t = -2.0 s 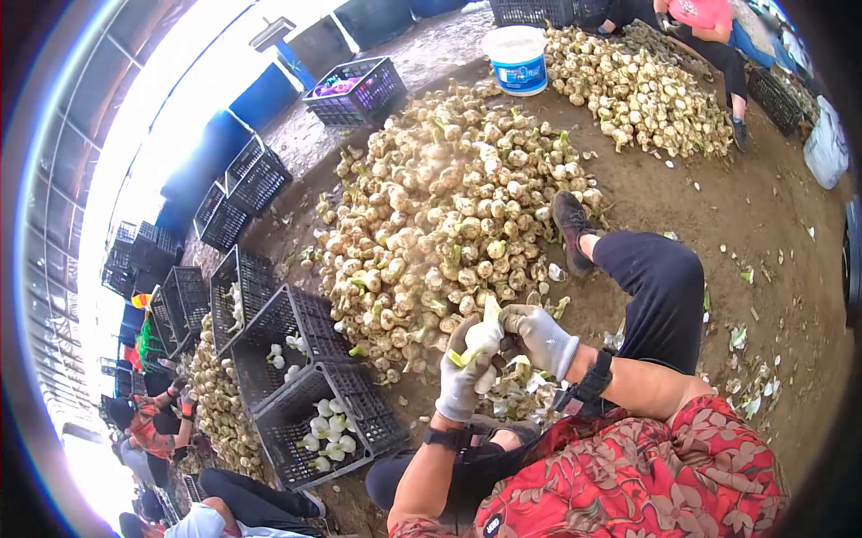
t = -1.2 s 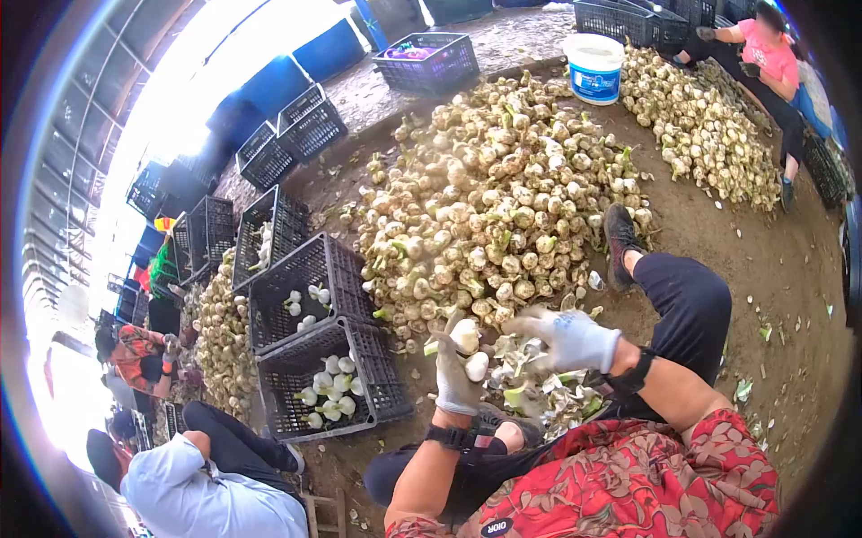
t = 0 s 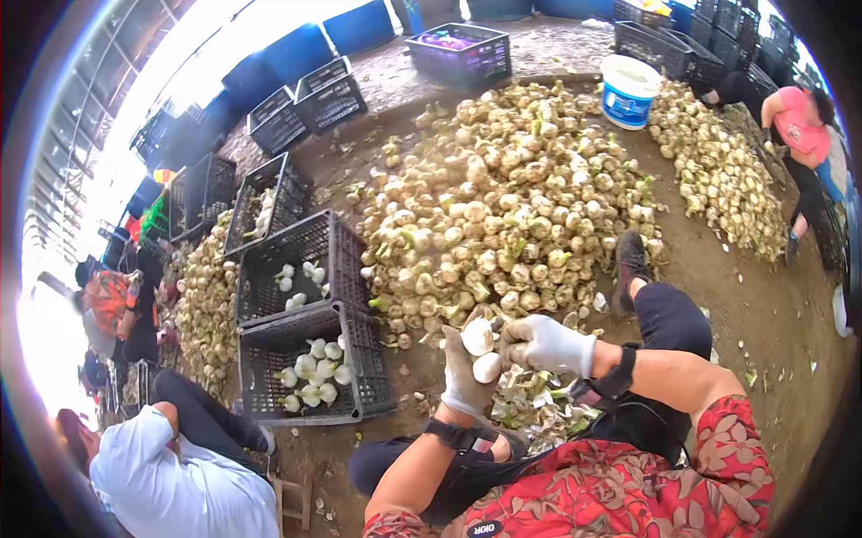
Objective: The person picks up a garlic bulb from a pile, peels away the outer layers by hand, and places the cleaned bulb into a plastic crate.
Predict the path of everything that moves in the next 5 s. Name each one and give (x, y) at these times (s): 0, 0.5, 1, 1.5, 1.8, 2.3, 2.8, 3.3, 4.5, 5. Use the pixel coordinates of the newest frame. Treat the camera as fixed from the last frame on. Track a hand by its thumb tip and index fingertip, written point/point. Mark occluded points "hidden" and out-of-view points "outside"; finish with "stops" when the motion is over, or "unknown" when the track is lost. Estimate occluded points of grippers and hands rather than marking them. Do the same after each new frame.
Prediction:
white garlic bulb: (488, 367) (328, 298) hidden hidden hidden hidden hidden hidden hidden hidden
garlic bulb with green stem: (477, 336) (317, 285) hidden hidden hidden hidden hidden hidden hidden hidden
garlic bulb with green stem: hidden hidden (504, 319) (537, 357) (537, 394) (547, 385) (542, 370) (544, 375) (523, 356) (468, 359)
left hand: (441, 327)/(489, 321) (302, 296)/(325, 283) (518, 316)/(495, 315) (556, 369)/(528, 343) (546, 399)/(528, 370) (573, 398)/(524, 360) (531, 381)/(516, 354) (518, 359)/(544, 359) (517, 344)/(527, 332) (462, 342)/(461, 316)
right hand: (505, 356)/(504, 355) (569, 256)/(562, 257) (601, 228)/(593, 227) (539, 355)/(525, 343) (558, 376)/(538, 366) (569, 373)/(561, 366) (568, 357)/(558, 351) (568, 364)/(561, 360) (573, 333)/(561, 331) (587, 327)/(580, 313)

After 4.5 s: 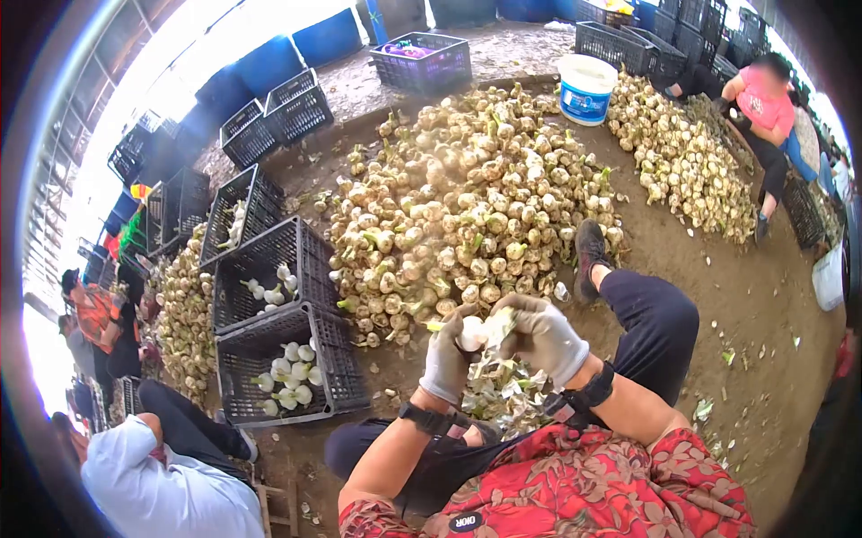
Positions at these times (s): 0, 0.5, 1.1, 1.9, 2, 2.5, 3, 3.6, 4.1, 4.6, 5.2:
garlic bulb with green stem: (470, 334) (421, 342) (404, 335) (407, 337) (429, 337) (449, 367) (447, 359) (453, 360) (444, 375) (457, 396) (453, 367)
garlic bulb with green stem: hidden hidden hidden (450, 322) (439, 316) (444, 332) (446, 334) (449, 322) (456, 343) (479, 375) (452, 337)
left hand: (465, 324)/(476, 313) (414, 325)/(413, 302) (398, 318)/(407, 320) (412, 320)/(407, 309) (440, 326)/(424, 306) (443, 342)/(444, 316) (463, 343)/(439, 319) (434, 325)/(446, 318) (434, 334)/(471, 342) (478, 380)/(495, 365) (429, 325)/(457, 320)
right hand: (514, 307)/(502, 307) (538, 309)/(531, 296) (436, 309)/(436, 313) (453, 313)/(458, 316) (446, 303)/(448, 305) (470, 320)/(459, 315) (467, 327)/(457, 322) (474, 331)/(466, 321) (487, 328)/(476, 327) (517, 338)/(511, 316) (468, 343)/(469, 340)

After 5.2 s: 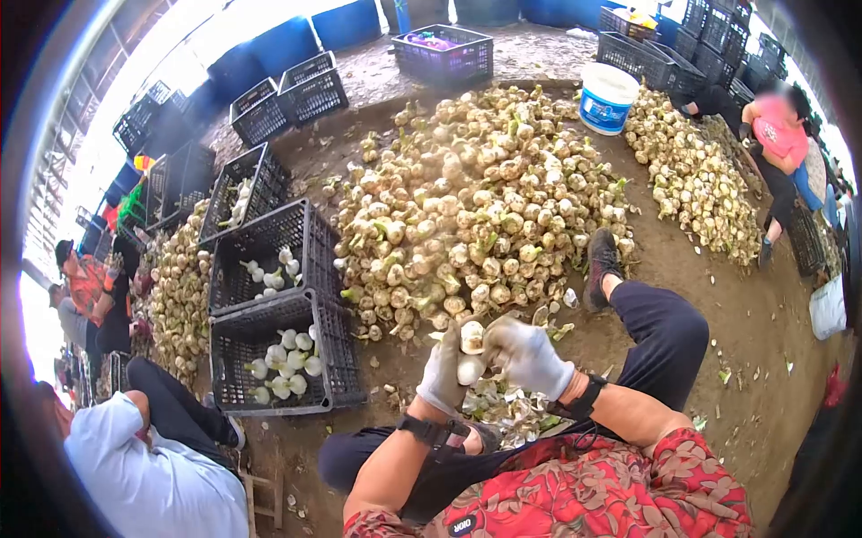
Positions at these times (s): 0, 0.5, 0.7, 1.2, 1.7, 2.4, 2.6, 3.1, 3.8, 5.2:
garlic bulb with green stem: (470, 369) (468, 369) (464, 371) (463, 368) (375, 327) hidden hidden hidden hidden hidden
garlic bulb with green stem: (473, 338) (473, 337) (468, 338) (460, 334) (362, 310) hidden hidden hidden hidden hidden
large garlic bulb with green stem: hidden hidden hidden hidden hidden (457, 294) (467, 286) (501, 344) (521, 348) (518, 370)
left hand: (450, 324)/(476, 320) (457, 329)/(466, 318) (449, 327)/(474, 331) (440, 324)/(469, 322) (342, 307)/(365, 305) (461, 289)/(452, 289) (455, 283)/(474, 278) (468, 333)/(497, 326) (508, 334)/(507, 327) (484, 356)/(519, 358)
right hand: (490, 345)/(491, 342) (489, 347)/(487, 322) (490, 326)/(490, 323) (473, 335)/(475, 323) (529, 354)/(524, 348) (519, 332)/(526, 331) (512, 312)/(509, 318) (521, 337)/(506, 333) (540, 338)/(537, 332) (557, 353)/(557, 335)

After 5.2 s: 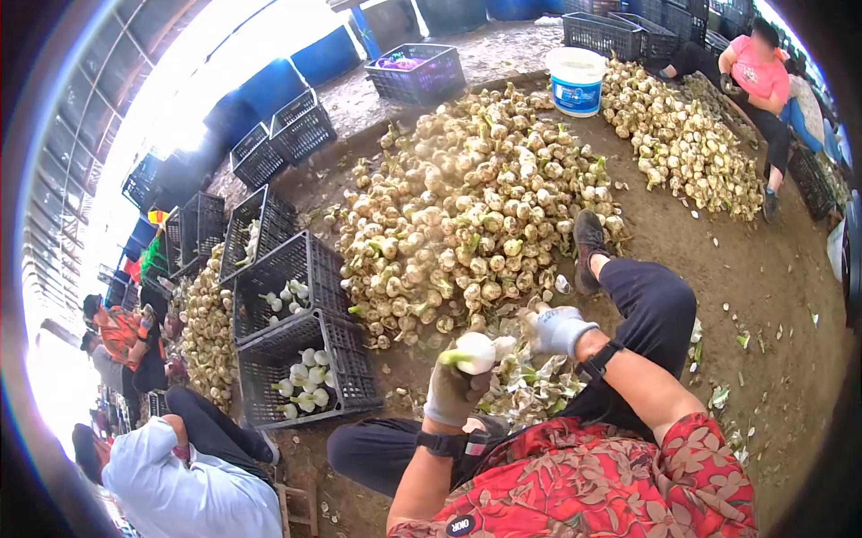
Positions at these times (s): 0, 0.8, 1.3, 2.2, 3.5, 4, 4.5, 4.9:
large garlic bulb with green stem: (474, 354) (452, 329) (455, 343) (454, 350) (310, 350) hidden hidden hidden
garlic bulb with green stem: hidden hidden hidden hidden hidden (465, 295) (432, 320) (446, 349)
left hand: (440, 343)/(475, 343) (426, 314)/(461, 317) (437, 322)/(459, 323) (432, 327)/(458, 328) (294, 362)/(307, 341) (363, 318)/(378, 312) (453, 334)/(425, 304) (453, 354)/(446, 327)
right hand: (532, 337)/(532, 320) (474, 315)/(469, 315) (475, 311)/(469, 299) (468, 341)/(466, 327) (483, 354)/(485, 342) (473, 294)/(461, 291) (430, 309)/(435, 309) (451, 328)/(452, 332)

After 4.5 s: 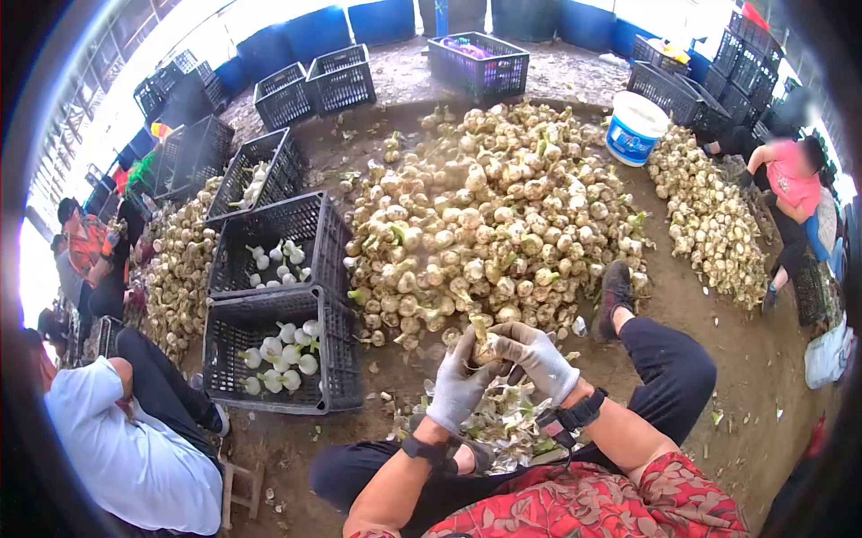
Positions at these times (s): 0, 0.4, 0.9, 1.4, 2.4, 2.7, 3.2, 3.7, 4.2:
garlic bulb with green stem: (483, 348) (505, 389) (501, 376) (507, 382) (497, 382) (503, 404) (499, 398) (499, 390) (514, 426)
left hand: (498, 367)/(474, 326) (513, 398)/(504, 363) (496, 375)/(497, 352) (514, 398)/(492, 352) (478, 357)/(507, 366) (501, 374)/(521, 390) (486, 363)/(505, 387) (484, 357)/(502, 382) (514, 398)/(526, 413)
right hand: (495, 339)/(491, 337) (526, 371)/(515, 371) (523, 369)/(517, 367) (529, 376)/(520, 376) (546, 364)/(532, 357) (549, 352)/(541, 348) (519, 399)/(516, 382) (519, 391)/(513, 376) (558, 375)/(527, 362)

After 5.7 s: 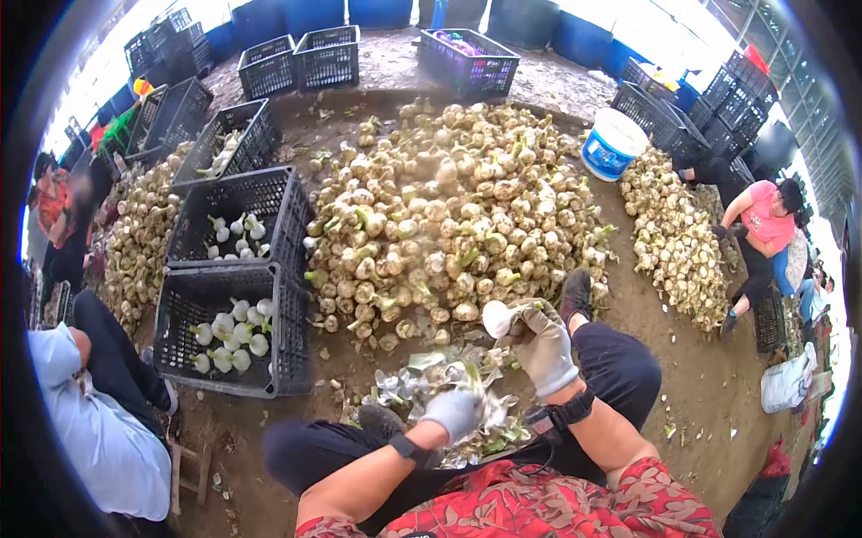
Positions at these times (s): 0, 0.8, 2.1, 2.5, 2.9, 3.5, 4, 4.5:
garlic bulb with green stem: (500, 319) (317, 268) hidden hidden hidden hidden hidden hidden
left hand: (474, 404)/(471, 401) (337, 321)/(330, 310) (425, 353)/(429, 351) (434, 348)/(438, 337) (448, 335)/(452, 324) (439, 327)/(447, 325) (454, 352)/(473, 353) (434, 331)/(425, 320)
right hand: (527, 311)/(522, 310) (343, 261)/(346, 253) (438, 361)/(421, 318) (464, 339)/(424, 320) (469, 327)/(421, 331) (460, 337)/(421, 343) (448, 352)/(453, 329) (471, 317)/(462, 301)

